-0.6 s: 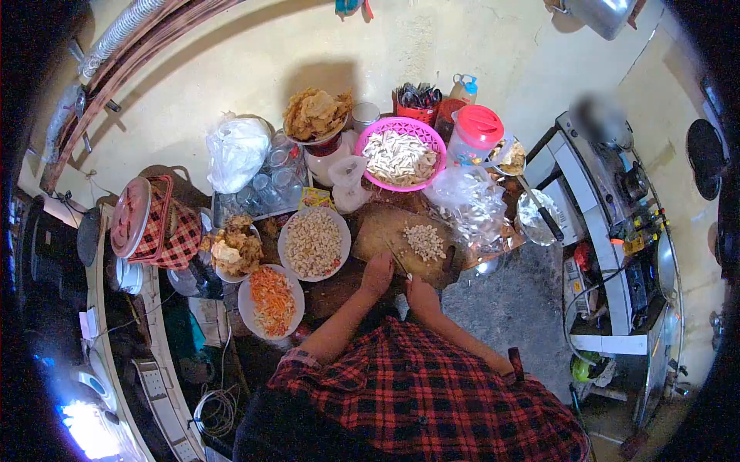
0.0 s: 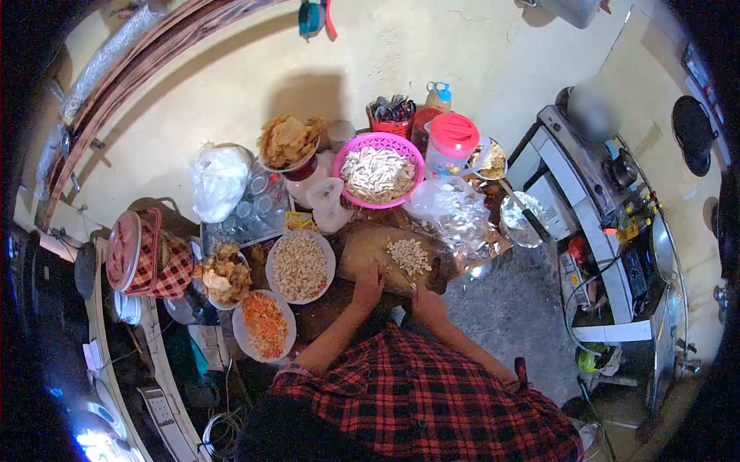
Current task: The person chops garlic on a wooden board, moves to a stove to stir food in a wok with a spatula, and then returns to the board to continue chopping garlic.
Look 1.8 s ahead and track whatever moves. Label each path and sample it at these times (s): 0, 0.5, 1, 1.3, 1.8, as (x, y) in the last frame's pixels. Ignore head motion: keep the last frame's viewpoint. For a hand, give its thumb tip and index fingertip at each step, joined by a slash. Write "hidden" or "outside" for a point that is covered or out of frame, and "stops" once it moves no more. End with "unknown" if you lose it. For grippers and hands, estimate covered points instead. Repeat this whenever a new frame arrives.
small kitchen knife: (410, 281) (442, 264) (447, 257) (440, 260) (391, 278)
left hand: (384, 277)/(378, 270) (400, 199)/(394, 195) (396, 181)/(397, 178) (394, 182)/(393, 177) (366, 263)/(365, 256)
right hand: (412, 292)/(419, 291) (444, 273)/(449, 274) (452, 264)/(456, 265) (442, 265)/(446, 267) (404, 290)/(411, 291)

